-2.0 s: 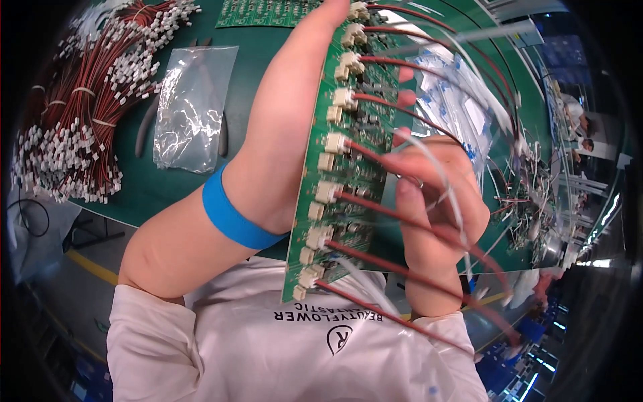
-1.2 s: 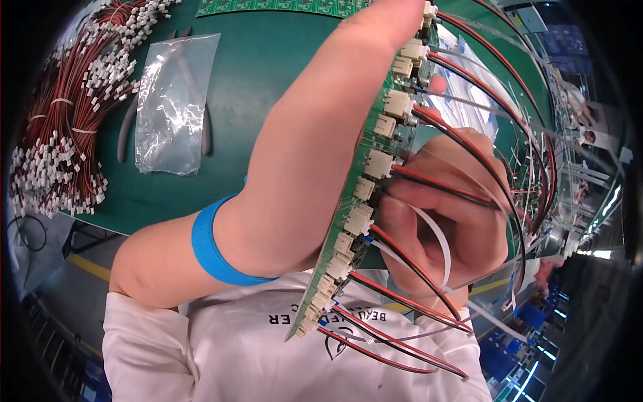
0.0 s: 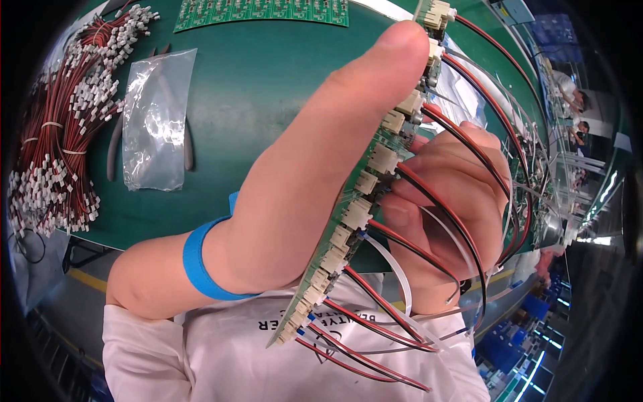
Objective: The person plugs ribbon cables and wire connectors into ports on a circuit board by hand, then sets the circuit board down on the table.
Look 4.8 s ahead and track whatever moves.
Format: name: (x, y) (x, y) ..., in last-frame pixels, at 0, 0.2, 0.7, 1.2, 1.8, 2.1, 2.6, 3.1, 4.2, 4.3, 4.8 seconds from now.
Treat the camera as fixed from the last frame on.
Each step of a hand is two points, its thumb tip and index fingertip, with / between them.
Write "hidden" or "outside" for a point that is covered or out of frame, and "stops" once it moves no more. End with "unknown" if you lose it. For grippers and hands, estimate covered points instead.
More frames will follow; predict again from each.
green circuit board panel with cables: (372, 176) (365, 177) (370, 179) (367, 180) (385, 189) (372, 186) (383, 192) (394, 201) (404, 208) (402, 213) (370, 210)
left hand: (359, 32)/(440, 77) (349, 58)/(423, 76) (334, 29)/(451, 85) (321, 31)/(434, 76) (403, 56)/(478, 135) (396, 55)/(450, 120) (421, 63)/(451, 120) (437, 89)/(464, 152) (475, 120)/(445, 95) (480, 130)/(453, 94) (430, 122)/(431, 104)
right hand: (362, 213)/(407, 182) (353, 206)/(393, 186) (353, 204)/(397, 185) (401, 170)/(424, 142) (392, 156)/(434, 147) (394, 158)/(421, 132) (412, 141)/(448, 139) (410, 142)/(442, 138) (446, 135)/(482, 135) (448, 136)/(482, 139) (439, 126)/(472, 124)

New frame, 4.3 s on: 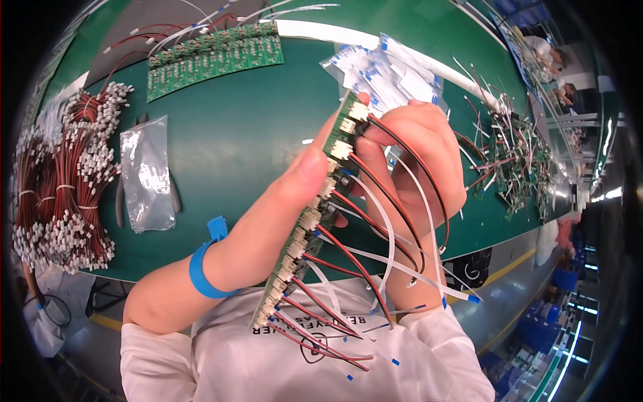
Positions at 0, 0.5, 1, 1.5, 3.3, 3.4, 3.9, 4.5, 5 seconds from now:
green circuit board panel with cables: (309, 216) (305, 219) (297, 187) (304, 194) (329, 133) (333, 122) (393, 131) (124, 178) (134, 190)
left hand: (324, 134)/(358, 99) (323, 135)/(351, 114) (302, 112)/(342, 108) (308, 95)/(357, 110) (285, 90)/(319, 102) (300, 79)/(334, 92) (354, 66)/(387, 87) (70, 208)/(102, 154) (80, 226)/(102, 186)
right hand: (352, 140)/(378, 132) (350, 133)/(370, 121) (340, 102)/(352, 91) (353, 98)/(359, 91) (469, 183)/(491, 162) (474, 178)/(500, 161) (426, 140)/(403, 124) outside (218, 0)/outside

